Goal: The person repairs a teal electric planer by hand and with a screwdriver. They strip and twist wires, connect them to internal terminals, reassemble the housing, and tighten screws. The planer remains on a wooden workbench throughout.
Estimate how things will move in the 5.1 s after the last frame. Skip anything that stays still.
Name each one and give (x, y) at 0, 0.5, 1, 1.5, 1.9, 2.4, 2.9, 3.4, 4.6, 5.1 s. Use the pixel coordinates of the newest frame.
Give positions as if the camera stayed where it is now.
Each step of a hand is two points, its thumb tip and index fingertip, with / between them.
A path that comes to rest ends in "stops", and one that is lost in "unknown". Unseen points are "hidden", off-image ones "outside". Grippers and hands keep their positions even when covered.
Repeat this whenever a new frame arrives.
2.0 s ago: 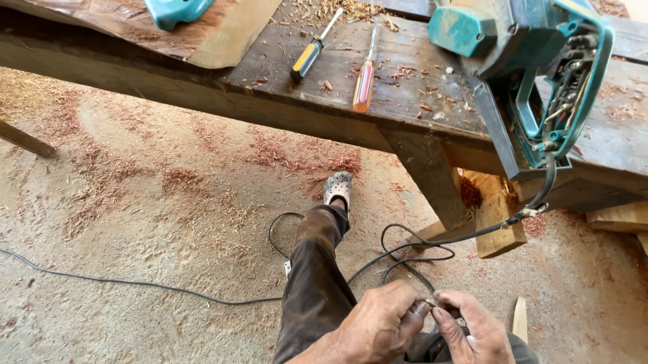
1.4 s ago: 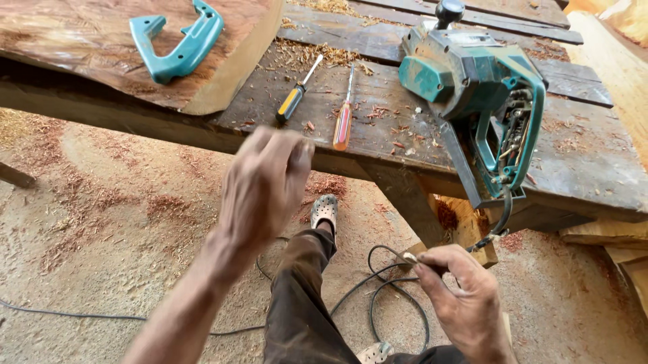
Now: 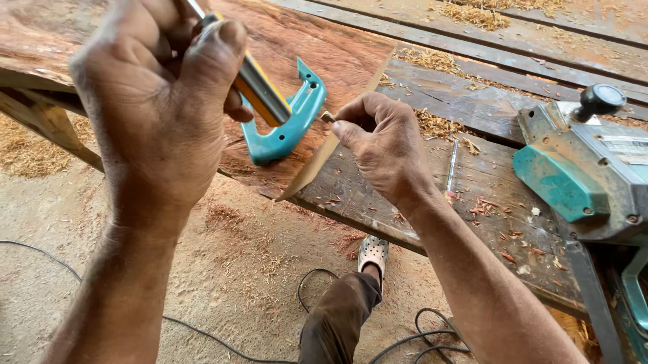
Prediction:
yellow and black flathead screwdriver: (243, 67) (359, 199) (456, 200) (498, 186) (494, 187) (466, 208) (468, 199) (538, 196) (434, 206) (419, 193)
small metal switch contact: (328, 118) (468, 206) (479, 225) (480, 232) (479, 228) (476, 227) (482, 226) hidden (482, 230) hidden
left hand: (230, 21)/(224, 42) (362, 191)/(361, 179) (468, 188)/(462, 188) (516, 199)/(513, 183) (521, 198)/(509, 187) (485, 202)/(474, 195) (483, 198)/(477, 190) (565, 221)/(536, 212) (474, 186)/(461, 180) (450, 191)/(432, 188)
right hand: (333, 125)/(334, 123) (473, 214)/(476, 210) (490, 237)/(492, 233) (487, 243)/(489, 239) (490, 235)/(492, 235) (487, 240)/(490, 234) (487, 238)/(492, 240) (505, 247)/(524, 250) (488, 238)/(493, 236) (481, 238)/(486, 239)

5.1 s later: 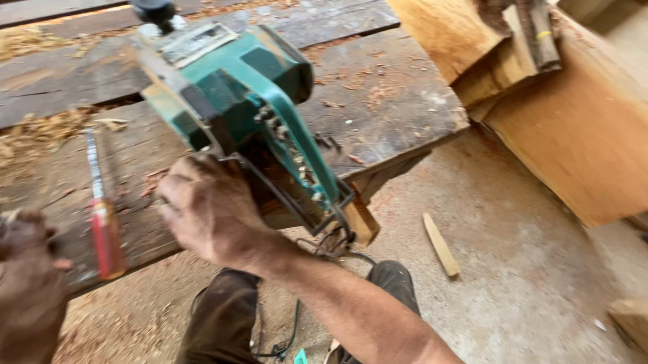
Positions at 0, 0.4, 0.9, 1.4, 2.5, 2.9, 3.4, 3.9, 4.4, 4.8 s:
yellow and black flathead screwdriver: outside outside outside outside outside outside outside (373, 58) (367, 70) (367, 70)
right hand: (162, 208)/(171, 203) (156, 218)/(164, 214) (154, 221)/(167, 223) (394, 79)/(395, 79) (410, 4)/(407, 12) outside/(409, 13) outside/(412, 15) (396, 29)/(394, 33) (420, 6)/(422, 5) (416, 190)/(420, 180)

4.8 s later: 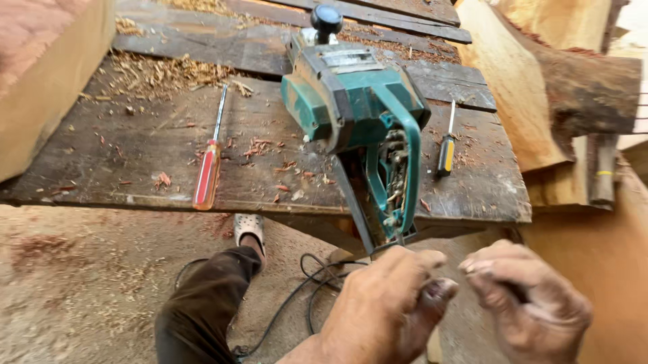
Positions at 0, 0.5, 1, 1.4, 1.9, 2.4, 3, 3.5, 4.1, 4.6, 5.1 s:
small metal switch contact: hidden (335, 288) (364, 170) (385, 159) (391, 153) (391, 153) (393, 152) (393, 151) (393, 151) (394, 150) hidden
left hand: (449, 294)/(442, 263) (319, 297)/(320, 290) (352, 175)/(354, 174) (377, 164)/(372, 158) (384, 159)/(378, 154) (380, 160)/(378, 147) (381, 152)/(378, 148) (383, 151)/(378, 145) (383, 149)/(377, 147) stops
right hand: (476, 269)/(485, 261) (336, 307)/(337, 293) (436, 254)/(440, 246) (493, 185)/(496, 183) (475, 173)/(478, 174) stops

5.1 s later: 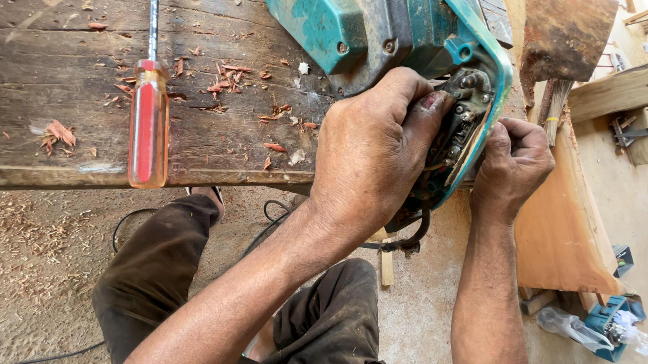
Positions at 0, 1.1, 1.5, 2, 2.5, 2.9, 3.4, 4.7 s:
left hand: (439, 98)/(426, 100) (439, 93)/(418, 113) (433, 100)/(409, 112) (439, 100)/(426, 98) (439, 121)/(441, 96) (437, 124)/(432, 108) (430, 115)/(428, 99) (450, 94)/(423, 95)
right hand: (496, 124)/(499, 125) (497, 124)/(498, 126) (524, 127)/(521, 127) (515, 138)/(500, 128) (511, 139)/(502, 127) (505, 139)/(495, 133) (513, 142)/(505, 134) (510, 138)/(502, 134)

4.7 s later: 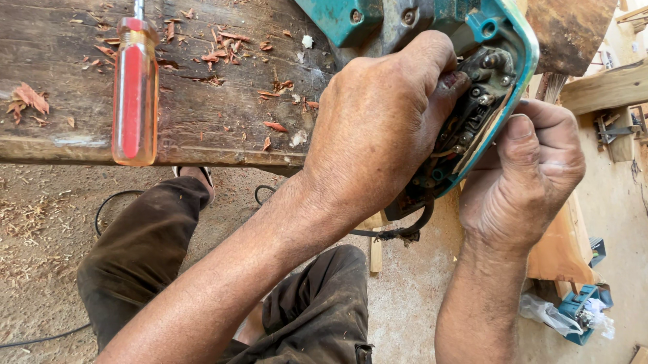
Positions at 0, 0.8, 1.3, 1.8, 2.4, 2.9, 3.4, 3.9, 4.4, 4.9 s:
teal electric planer: (430, 28) (429, 31) (426, 34) (427, 34) (426, 39) (423, 37) (418, 36) (404, 37) stops
left hand: (466, 74)/(437, 74) (463, 74)/(414, 88) (448, 81)/(407, 99) (460, 88)/(410, 103) (348, 137)/(317, 136) (350, 145)/(319, 148) (207, 286)/(191, 285) (144, 302)/(130, 302) stops
right hand: (521, 124)/(511, 120) (536, 110)/(480, 84) (542, 102)/(489, 73) (551, 98)/(471, 58) (552, 97)/(465, 70) (553, 94)/(465, 71) (549, 84)/(460, 83) (539, 89)/(458, 92) (543, 90)/(455, 77) (547, 82)/(458, 82)

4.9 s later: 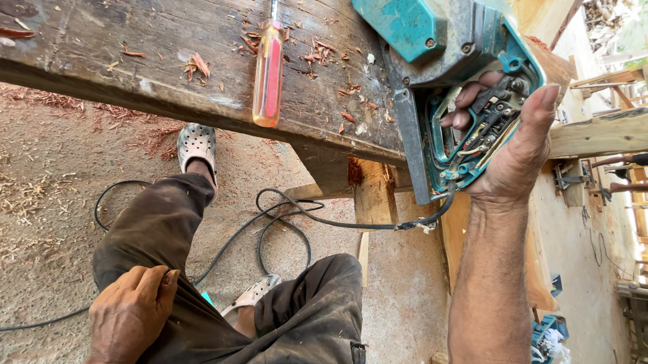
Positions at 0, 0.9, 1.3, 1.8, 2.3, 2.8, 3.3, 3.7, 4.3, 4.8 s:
left hand: (176, 274)/(163, 272) (177, 273)/(164, 271) (177, 272)/(164, 269) (177, 272)/(164, 269) (279, 268)/(277, 243) (445, 145)/(479, 112) (445, 135)/(490, 97) (433, 133)/(487, 92) (418, 145)/(421, 130) (389, 187)/(392, 165)
right hand: (557, 102)/(491, 100) (559, 115)/(487, 95) (563, 110)/(485, 90) (565, 101)/(488, 97) (562, 106)/(482, 86) (566, 106)/(483, 95) (564, 109)/(488, 95) (560, 111)/(497, 95) (553, 120)/(494, 94) (542, 172)/(515, 151)

